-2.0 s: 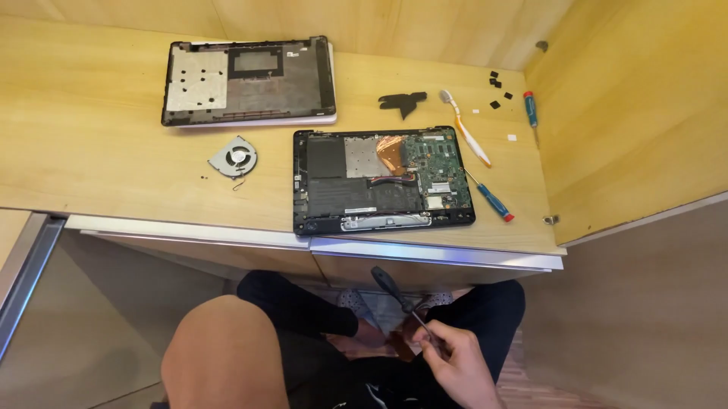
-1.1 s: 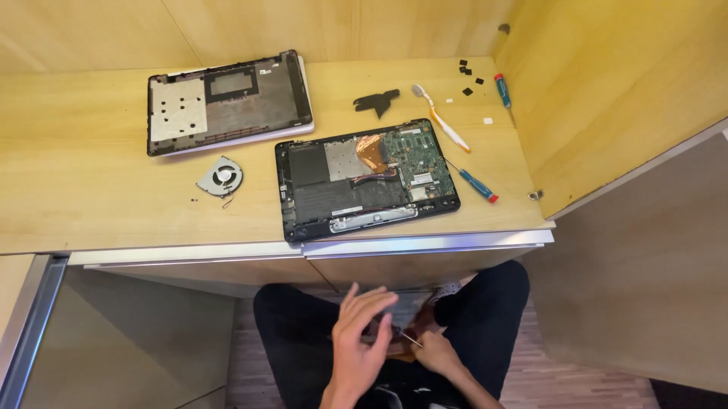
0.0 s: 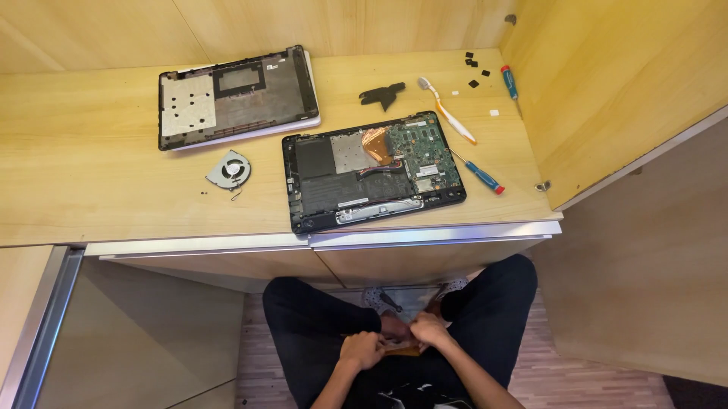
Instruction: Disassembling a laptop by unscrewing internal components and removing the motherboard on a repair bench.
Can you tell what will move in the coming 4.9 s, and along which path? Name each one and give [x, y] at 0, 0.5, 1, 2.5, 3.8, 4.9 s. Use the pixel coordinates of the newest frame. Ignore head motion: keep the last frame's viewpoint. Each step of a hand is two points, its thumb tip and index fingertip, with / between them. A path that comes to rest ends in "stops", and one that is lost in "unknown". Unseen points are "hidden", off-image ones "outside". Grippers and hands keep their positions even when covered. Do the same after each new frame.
long black-handled screwdriver: [399, 309] [391, 316] [385, 329] [397, 294] [398, 288] [415, 235]
brown wicker stool: [402, 352] [405, 347] hidden [382, 348] stops
left hand: [383, 348]/[386, 344] [393, 356]/[390, 351] [416, 314]/[412, 317] [367, 318]/[363, 301] [377, 319]/[369, 317] [425, 284]/[423, 290]
right hand: [412, 325]/[417, 335] [404, 326]/[410, 332] [402, 331]/[393, 329] [408, 306]/[417, 318] [409, 296]/[422, 306] [423, 268]/[432, 282]

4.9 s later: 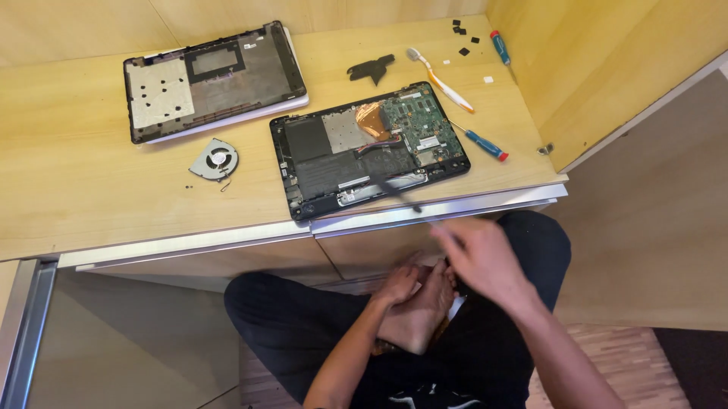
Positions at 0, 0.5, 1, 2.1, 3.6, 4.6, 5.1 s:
long black-handled screwdriver: [416, 209] [428, 127] [428, 127] [514, 113] [437, 82] [428, 80] [441, 91]
left hand: [425, 264]/[422, 271] [446, 255]/[445, 263] [440, 255]/[427, 268] [420, 270]/[407, 261] [423, 142]/[427, 136] stops
right hand: [427, 243]/[438, 257] [434, 147]/[442, 135] [442, 146]/[442, 136] [484, 126]/[467, 138] [419, 105]/[422, 130] [418, 105]/[425, 124] [424, 119]/[424, 112]

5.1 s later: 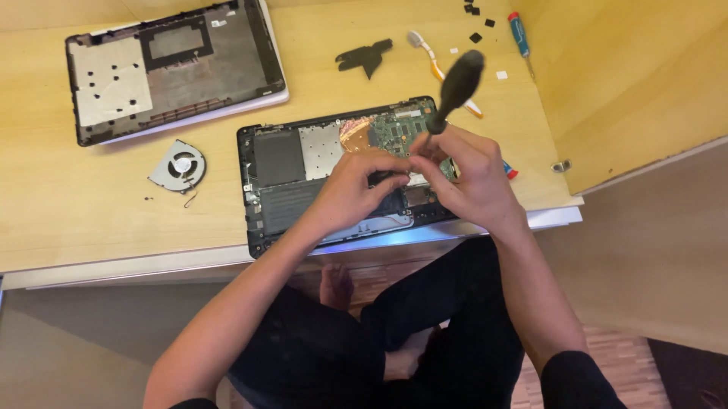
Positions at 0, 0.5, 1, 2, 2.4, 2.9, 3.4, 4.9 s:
long black-handled screwdriver: [436, 124] [434, 121] [431, 119] [427, 117] [426, 109] [426, 110] [441, 123] [502, 106]
left hand: [407, 177]/[419, 167] [405, 175]/[416, 167] [405, 176]/[415, 170] [411, 175]/[416, 176] [416, 175]/[412, 175] [421, 169]/[422, 163] [419, 179]/[423, 175] [398, 191]/[403, 177]
right hand: [409, 156]/[411, 148] [415, 151]/[411, 152] [412, 150]/[411, 153] [414, 66]/[454, 61] [455, 86]/[436, 105] [431, 136]/[430, 72] [413, 160]/[399, 146] [440, 152]/[448, 115]

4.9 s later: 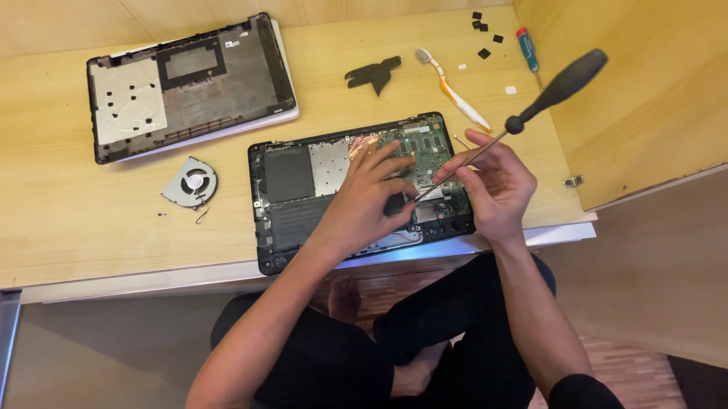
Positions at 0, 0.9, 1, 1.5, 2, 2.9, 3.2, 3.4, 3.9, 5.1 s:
long black-handled screwdriver: [514, 125] [549, 146] [547, 146] [569, 150] [549, 149] [530, 151] [526, 152] [530, 159] [528, 158] [520, 160]
tiny black screw: [413, 201] [110, 210] [142, 213] [164, 211] stops
left hand: [411, 206]/[415, 193] [103, 211]/[99, 204] [128, 218]/[130, 209] [130, 205]/[115, 184] [474, 198]/[480, 193] [478, 199]/[490, 191] [478, 200]/[489, 194] [481, 204]/[493, 196] [480, 205]/[482, 203] [481, 204]/[487, 195]
right hand: [452, 169]/[461, 134] [481, 159]/[497, 148] [481, 159]/[496, 148] [501, 157]/[521, 136] [515, 167]/[518, 154] [521, 119]/[547, 115] [515, 129]/[541, 121] [519, 149]/[539, 136] [523, 135]/[566, 138] [476, 194]/[470, 185]

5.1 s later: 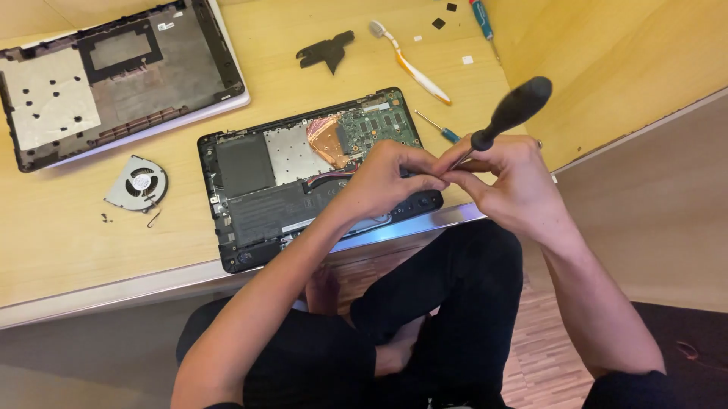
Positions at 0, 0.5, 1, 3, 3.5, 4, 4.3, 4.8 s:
long black-handled screwdriver: [481, 140] [497, 144] [517, 137] hidden hidden hidden outside [633, 277]
left hand: [448, 187]/[452, 177] [443, 193]/[450, 177] [448, 191]/[454, 162] [425, 181]/[424, 178] [422, 184]/[426, 181] [424, 187]/[425, 175] [420, 176]/[423, 184] [423, 182]/[425, 183]
right hand: [442, 178]/[434, 169] [448, 173]/[444, 161] [454, 170]/[453, 155] unknown

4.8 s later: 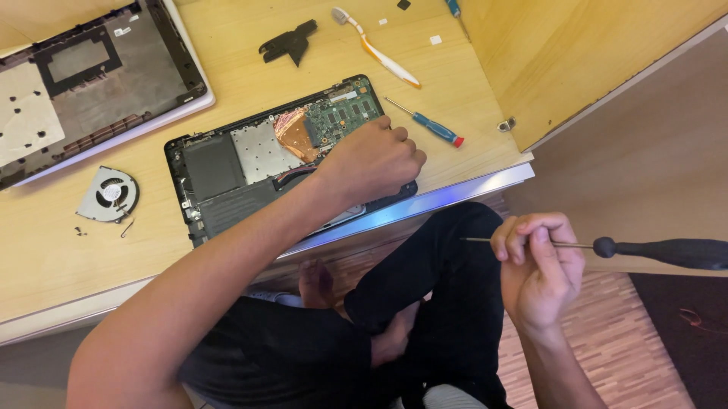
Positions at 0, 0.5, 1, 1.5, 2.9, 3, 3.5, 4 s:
long black-handled screwdriver: [604, 247] [582, 239] [584, 243] [566, 229] [586, 199] [574, 131] [441, 66] [413, 65]
tiny black screw: hidden hidden hidden [210, 143] [62, 234] stops
left hand: [397, 167]/[399, 167] [402, 162]/[405, 164] [385, 150]/[382, 156] [201, 153]/[207, 155] [35, 231]/[36, 223] [4, 216]/outside [383, 134]/[388, 121] [390, 126]/[395, 123]
right hand: [541, 227]/[522, 234] [526, 228]/[510, 229] [526, 229]/[510, 232] [517, 212]/[491, 219] [528, 161]/[507, 151] [502, 119]/[472, 130] [396, 87]/[394, 118] [378, 89]/[388, 114]

